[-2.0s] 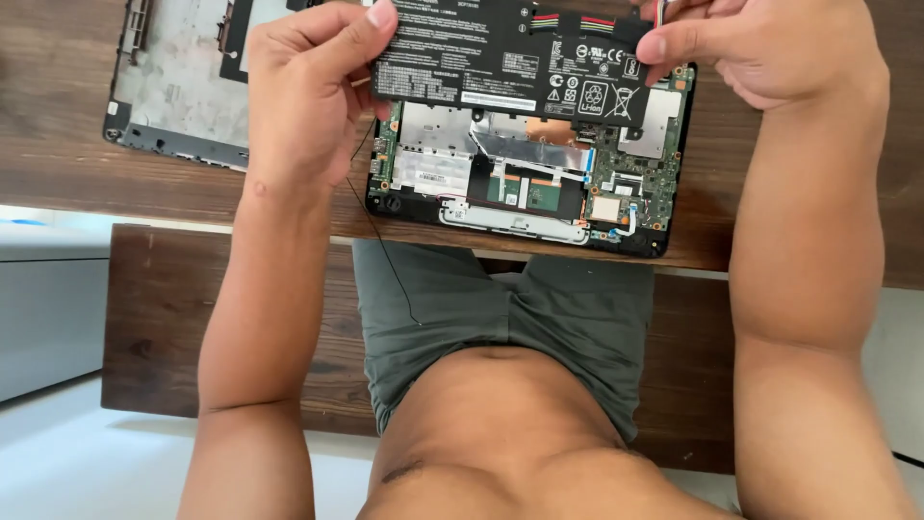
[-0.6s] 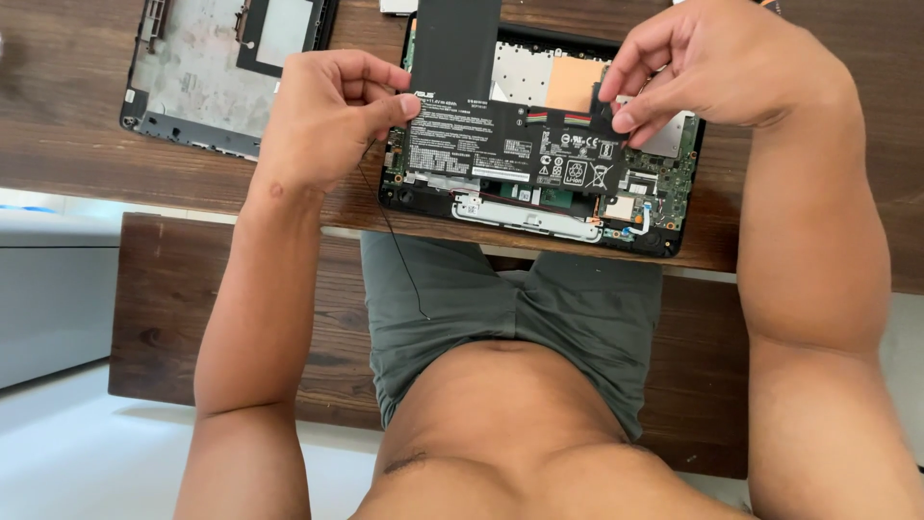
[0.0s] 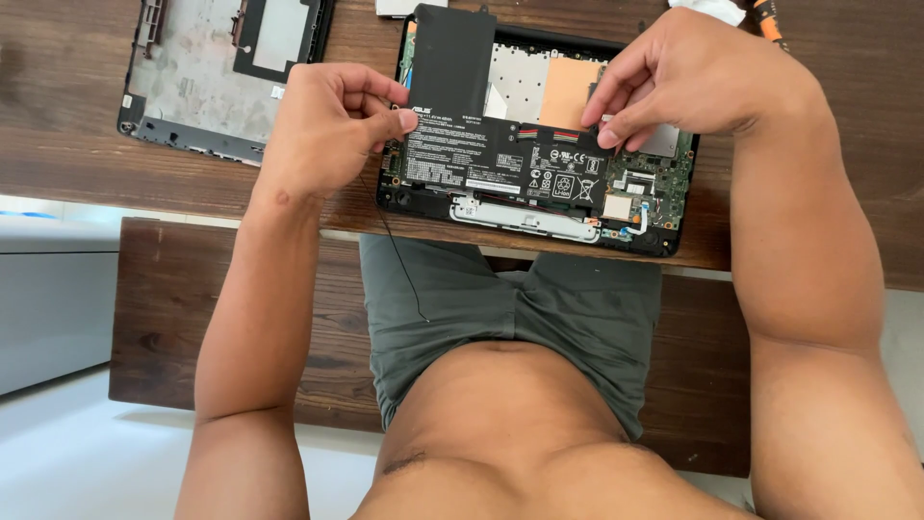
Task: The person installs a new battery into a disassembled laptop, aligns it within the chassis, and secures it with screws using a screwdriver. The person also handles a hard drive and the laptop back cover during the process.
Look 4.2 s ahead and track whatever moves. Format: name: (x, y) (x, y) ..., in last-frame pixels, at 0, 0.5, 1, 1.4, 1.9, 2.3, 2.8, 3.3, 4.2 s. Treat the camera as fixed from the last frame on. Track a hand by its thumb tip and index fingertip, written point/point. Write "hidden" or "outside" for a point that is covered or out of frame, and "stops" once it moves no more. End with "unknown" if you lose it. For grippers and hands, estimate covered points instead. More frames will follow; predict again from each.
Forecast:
left hand: (414, 120)/(407, 107) (409, 118)/(401, 104) (413, 116)/(407, 103) (413, 109)/(407, 96) (414, 120)/(408, 112) (414, 125)/(409, 116) (416, 123)/(412, 116) (418, 123)/(412, 116) (420, 135)/(412, 140)
right hand: (606, 141)/(585, 131) (604, 142)/(580, 135) (608, 146)/(584, 140) (608, 143)/(593, 130) (608, 148)/(588, 144) (606, 148)/(587, 144) (604, 152)/(586, 142) (604, 153)/(588, 146) (600, 160)/(598, 145)

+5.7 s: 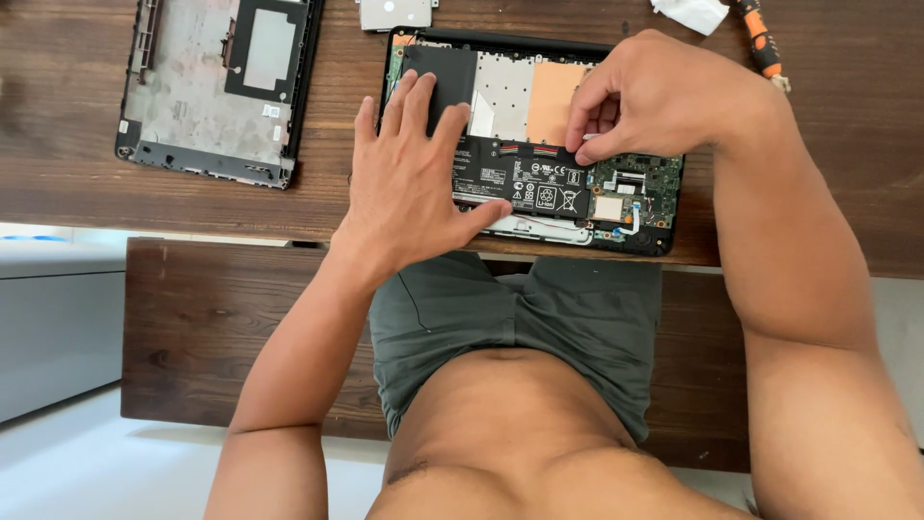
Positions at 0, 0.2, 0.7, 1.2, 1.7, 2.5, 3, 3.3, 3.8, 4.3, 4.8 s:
left hand: (509, 207)/(462, 117) (512, 203)/(482, 129) (547, 220)/(553, 189) (555, 213)/(553, 184) (556, 209)/(554, 178) (557, 204)/(548, 181) (458, 166)/(465, 138) (415, 179)/(409, 172) (401, 205)/(397, 206) (433, 205)/(416, 208) (435, 204)/(423, 211)
right hand: (582, 159)/(576, 158) (583, 160)/(574, 152) (598, 129)/(580, 126) (603, 131)/(596, 127) (608, 127)/(592, 133) (613, 126)/(589, 135) (612, 133)/(585, 134) (593, 108)/(604, 119) (584, 221)/(600, 200) (588, 227)/(604, 206) (588, 226)/(607, 205)

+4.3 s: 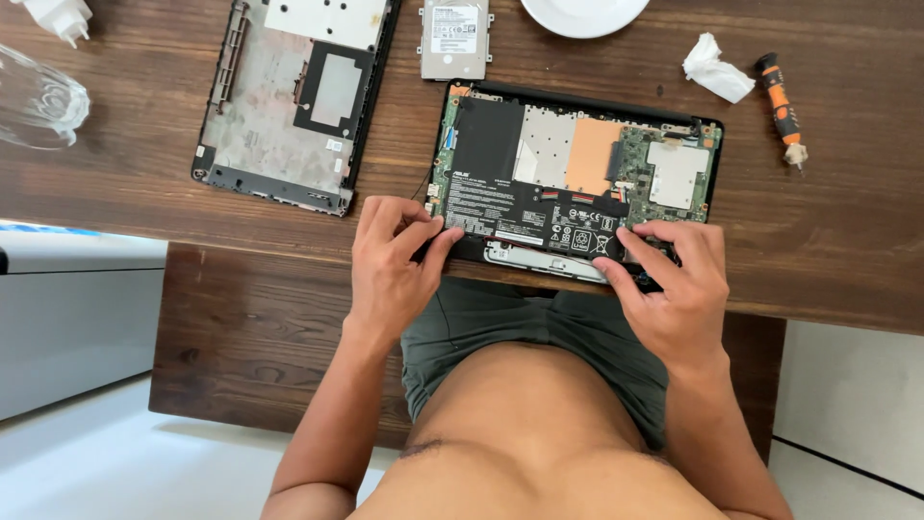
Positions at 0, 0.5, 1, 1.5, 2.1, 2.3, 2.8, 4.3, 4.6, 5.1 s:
left hand: (459, 224)/(442, 226) (461, 223)/(449, 228) (459, 196)/(451, 167) (470, 222)/(469, 174) (461, 221)/(476, 161) (463, 222)/(474, 164) (432, 220)/(435, 212) (438, 221)/(441, 219) (441, 220)/(443, 216) (445, 228)/(443, 229)
right hand: (605, 253)/(621, 234) (605, 252)/(625, 234) (609, 250)/(624, 227) (610, 252)/(616, 230) (612, 248)/(614, 227) (612, 248)/(612, 231) (566, 263)/(568, 196) stops

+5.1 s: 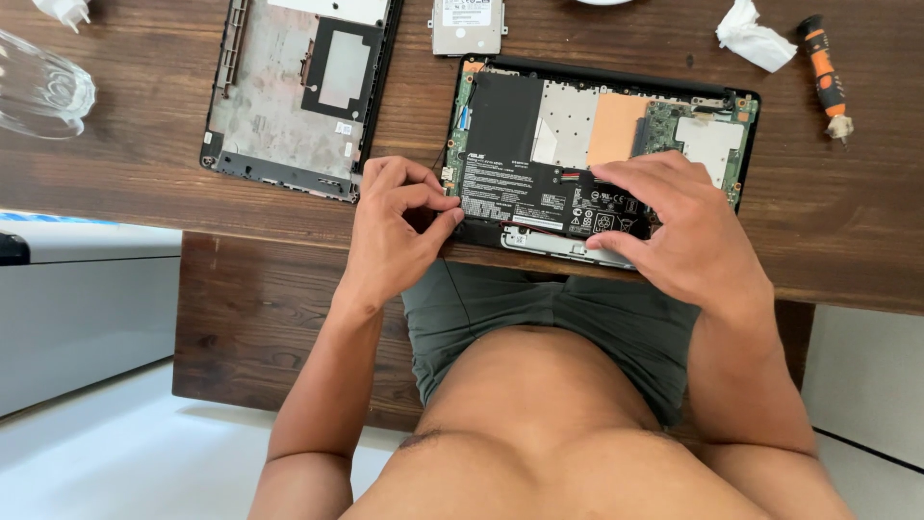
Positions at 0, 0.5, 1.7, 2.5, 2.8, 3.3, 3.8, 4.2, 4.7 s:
left hand: (460, 208)/(457, 209) (480, 210)/(452, 213) (477, 193)/(469, 171) (529, 174)/(511, 154) (594, 213)/(594, 180) (593, 213)/(591, 188) (588, 219)/(586, 192) (588, 219)/(588, 193) (597, 206)/(594, 177)
right hand: (590, 243)/(597, 172) (600, 234)/(592, 182) (646, 214)/(648, 202) (669, 206)/(662, 199) (651, 217)/(645, 210) (687, 158)/(673, 150) (664, 153)/(655, 159) (666, 152)/(661, 163) (675, 149)/(667, 155)

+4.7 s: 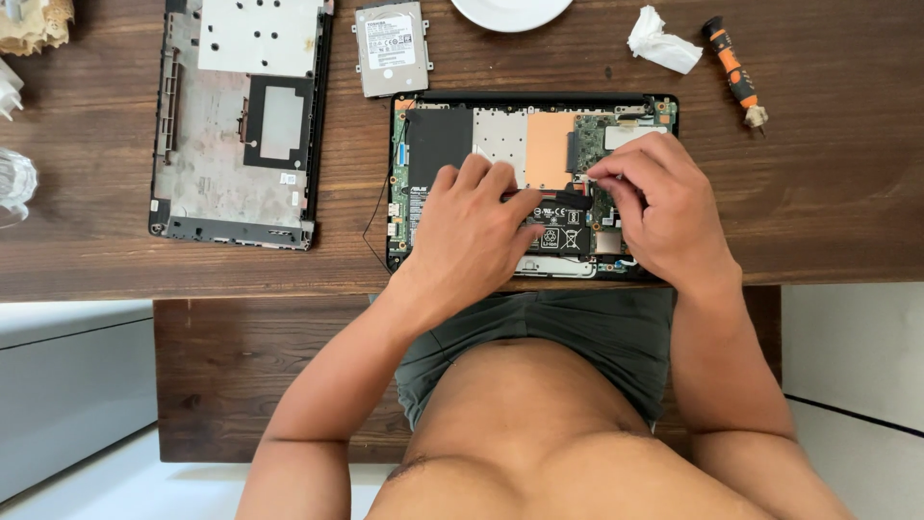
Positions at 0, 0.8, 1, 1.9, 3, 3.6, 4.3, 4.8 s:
left hand: (538, 230)/(530, 203) (539, 225)/(545, 198) (539, 224)/(547, 197) (539, 223)/(558, 180) (545, 225)/(571, 176) (542, 224)/(572, 179) (539, 227)/(565, 187) (533, 226)/(563, 183)
right hand: (600, 169)/(594, 174) (585, 161)/(588, 161) (586, 161)/(589, 162) (602, 165)/(600, 171) (596, 178)/(593, 182) (607, 189)/(591, 183) (604, 175)/(595, 183) (587, 185)/(587, 168)

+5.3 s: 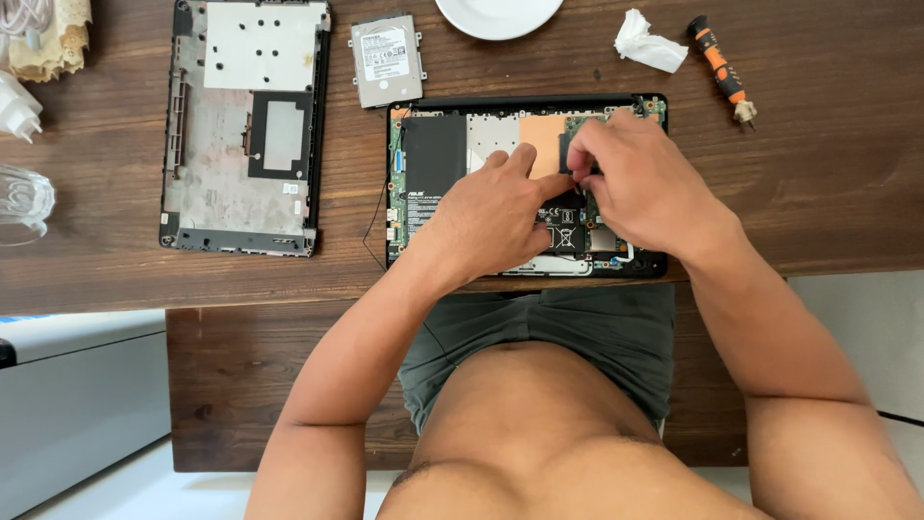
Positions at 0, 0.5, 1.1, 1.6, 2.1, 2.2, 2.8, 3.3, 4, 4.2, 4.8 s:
left hand: (534, 227)/(559, 186) (537, 225)/(548, 186) (539, 225)/(547, 189) (543, 226)/(545, 194) (521, 236)/(544, 220) (526, 232)/(548, 217) (541, 234)/(528, 233) (523, 233)/(524, 223) (517, 244)/(520, 235) stops
right hand: (584, 180)/(582, 172) (577, 168)/(584, 175) (579, 167)/(585, 175) (640, 146)/(614, 162) (664, 202)/(629, 212) (627, 224)/(615, 222) (616, 240)/(598, 245) (600, 238)/(597, 242) (597, 239)/(602, 240) (598, 238)/(607, 241) (606, 236)/(587, 250)

